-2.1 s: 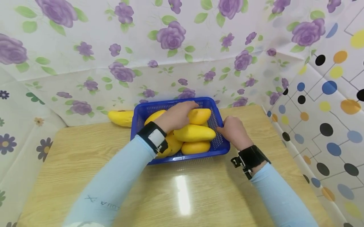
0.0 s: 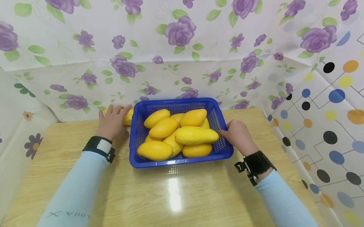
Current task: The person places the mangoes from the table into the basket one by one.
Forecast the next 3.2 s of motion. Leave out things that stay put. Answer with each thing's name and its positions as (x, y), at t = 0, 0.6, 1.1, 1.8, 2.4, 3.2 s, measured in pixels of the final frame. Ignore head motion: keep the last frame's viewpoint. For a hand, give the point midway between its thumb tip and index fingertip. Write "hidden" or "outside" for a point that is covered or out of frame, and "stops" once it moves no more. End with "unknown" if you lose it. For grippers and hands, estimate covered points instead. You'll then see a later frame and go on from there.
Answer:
long yellow mango: (121, 116) (120, 128) (101, 107) (165, 94) (185, 104) (188, 113)
left hand: (128, 118) (121, 130) (103, 111) (161, 95) (181, 103) (180, 109)

